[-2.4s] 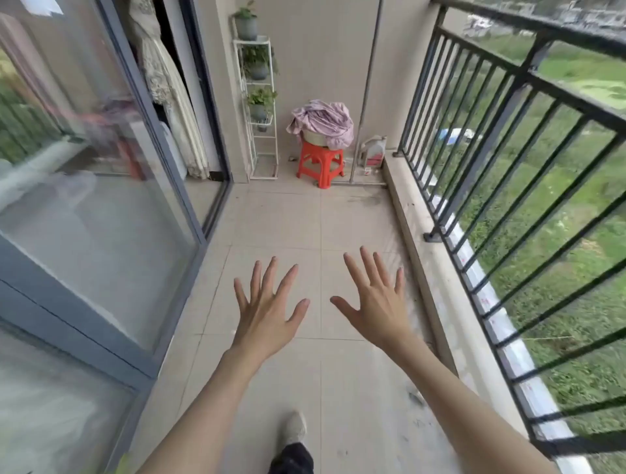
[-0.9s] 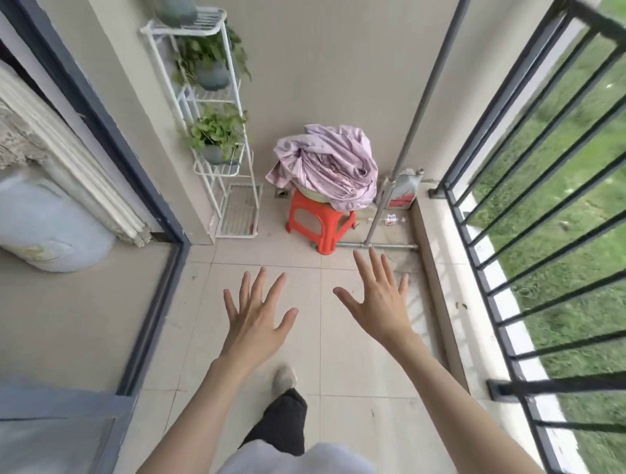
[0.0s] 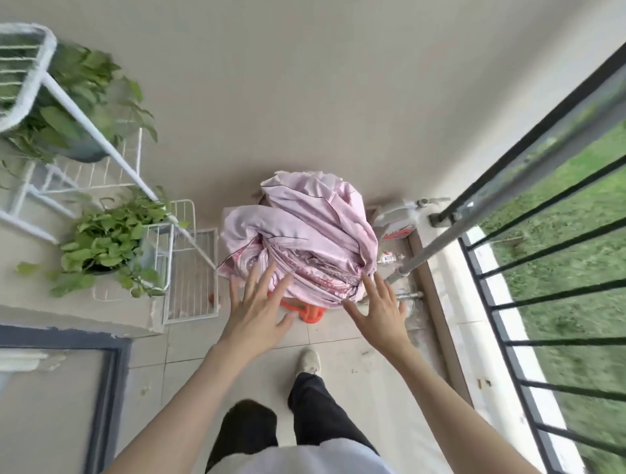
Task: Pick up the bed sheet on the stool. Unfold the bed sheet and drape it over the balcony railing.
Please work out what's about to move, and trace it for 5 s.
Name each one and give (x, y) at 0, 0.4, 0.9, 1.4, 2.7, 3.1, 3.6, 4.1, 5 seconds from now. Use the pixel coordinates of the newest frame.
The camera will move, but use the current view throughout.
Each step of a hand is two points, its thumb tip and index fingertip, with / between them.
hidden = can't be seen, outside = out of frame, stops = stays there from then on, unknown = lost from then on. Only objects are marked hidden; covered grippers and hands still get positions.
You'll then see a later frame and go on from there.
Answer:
pink patterned bed sheet: (301, 237) (301, 237) (307, 229) (318, 222) outside hidden hidden hidden outside
left hand: (298, 312)/(291, 268) (312, 271)/(325, 242) (334, 284)/(339, 253) (352, 251)/(345, 233) unknown
right hand: (344, 297)/(363, 268) (360, 269)/(359, 281) (375, 288)/(352, 280) (376, 246)/(358, 246) unknown

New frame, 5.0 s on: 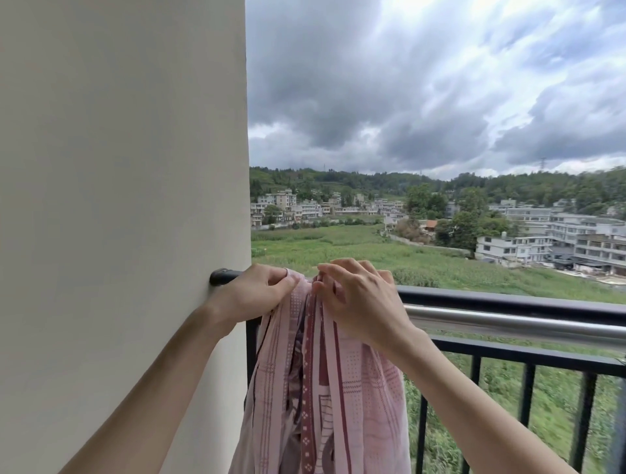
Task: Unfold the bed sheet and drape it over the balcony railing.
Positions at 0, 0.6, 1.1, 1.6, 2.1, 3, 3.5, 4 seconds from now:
pink patterned bed sheet: (323, 376) (356, 389) (435, 431) (432, 433) (418, 425) (424, 444) (421, 439) (509, 455)
left hand: (298, 272)/(303, 293) (347, 289)/(356, 286) (430, 306)/(443, 298) (341, 286)/(343, 280) (305, 292)/(305, 276) (391, 323)/(370, 297) (390, 324)/(370, 300) (384, 323)/(364, 303)
right hand: (315, 278)/(316, 257) (358, 296)/(354, 281) (457, 305)/(451, 304) (403, 305)/(404, 302) (411, 312)/(413, 315) (487, 354)/(468, 352) (466, 361)/(464, 362) outside

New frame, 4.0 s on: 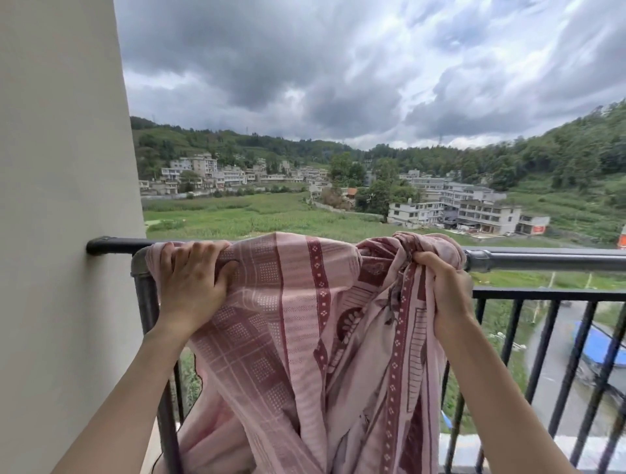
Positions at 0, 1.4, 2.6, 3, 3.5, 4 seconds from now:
pink patterned bed sheet: (318, 347) (310, 338) (360, 342) (357, 343) (328, 351) (322, 350)
left hand: (235, 264)/(225, 250) (185, 237)/(198, 226) (316, 248)/(308, 259) (313, 249)/(306, 259) (327, 252)/(308, 255) (330, 252)/(307, 253)
right hand: (413, 258)/(412, 258) (216, 230)/(221, 238) (414, 267)/(411, 247) (445, 287)/(498, 245) (427, 274)/(427, 275) (433, 262)/(429, 264)

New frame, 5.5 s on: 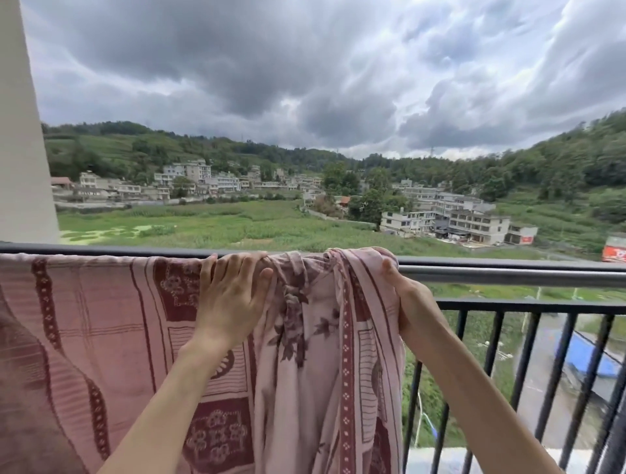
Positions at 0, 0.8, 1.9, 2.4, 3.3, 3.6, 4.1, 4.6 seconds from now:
pink patterned bed sheet: (235, 364) (265, 376) (328, 362) (334, 387) (316, 347) (319, 343) (434, 333) outside
left hand: (269, 270)/(262, 257) (389, 318)/(376, 275) (451, 323)/(416, 305) (367, 279)/(388, 277) (344, 260)/(352, 245) (382, 242)/(376, 251) (548, 229)/(545, 234) outside
right hand: (381, 256)/(361, 267) (404, 291)/(392, 299) (433, 296)/(418, 299) (407, 280)/(392, 251) (368, 247)/(355, 241) (364, 246)/(350, 241) (522, 236)/(504, 232) outside

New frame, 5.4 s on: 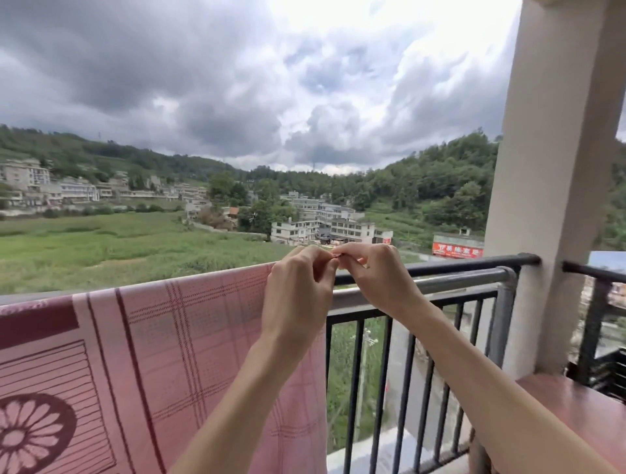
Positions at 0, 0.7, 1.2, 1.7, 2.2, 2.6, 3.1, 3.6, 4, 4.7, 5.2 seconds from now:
pink patterned bed sheet: (156, 376) (396, 354) (448, 330) (555, 341) (613, 335) (593, 352) (552, 373) (518, 372) (500, 367) (499, 370) (465, 383)
left hand: (338, 257)/(336, 253) (479, 264)/(473, 263) (484, 250)/(483, 253) (513, 252)/(510, 254) (543, 250)/(540, 252) (531, 277)/(529, 275) (509, 321)/(503, 317) (509, 371)/(514, 368) (505, 411)/(514, 411) (508, 423)/(527, 424) (506, 444)/(518, 446)
right hand: (337, 257)/(327, 250) (464, 262)/(452, 259) (471, 253)/(463, 251) (495, 249)/(494, 250) (524, 247)/(516, 245) (505, 268)/(495, 267) (492, 320)/(488, 331) (472, 343)/(475, 351) (483, 364)/(497, 373) (481, 372)/(490, 372) (475, 346)/(474, 348)

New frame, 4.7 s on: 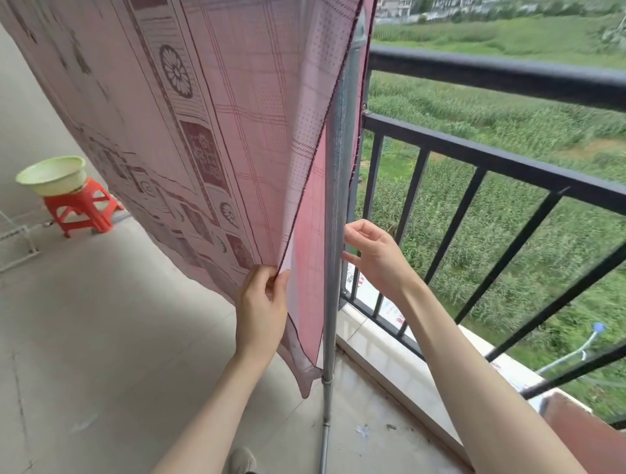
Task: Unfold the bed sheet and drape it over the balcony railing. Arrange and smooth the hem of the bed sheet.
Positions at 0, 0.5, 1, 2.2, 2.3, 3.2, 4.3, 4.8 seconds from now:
pink patterned bed sheet: (186, 142) (197, 148) (205, 156) (215, 180) (218, 177) (288, 154) stops
left hand: (284, 272)/(280, 284) (297, 299)/(296, 309) (306, 315)/(302, 326) (305, 335)/(306, 346) (308, 334)/(309, 344) (159, 265)/(167, 241) outside outside
right hand: (339, 228)/(343, 237) (358, 193)/(348, 191) (343, 242)/(319, 253) (327, 282)/(327, 289) (333, 284)/(331, 290) (179, 247)/(184, 209) outside outside

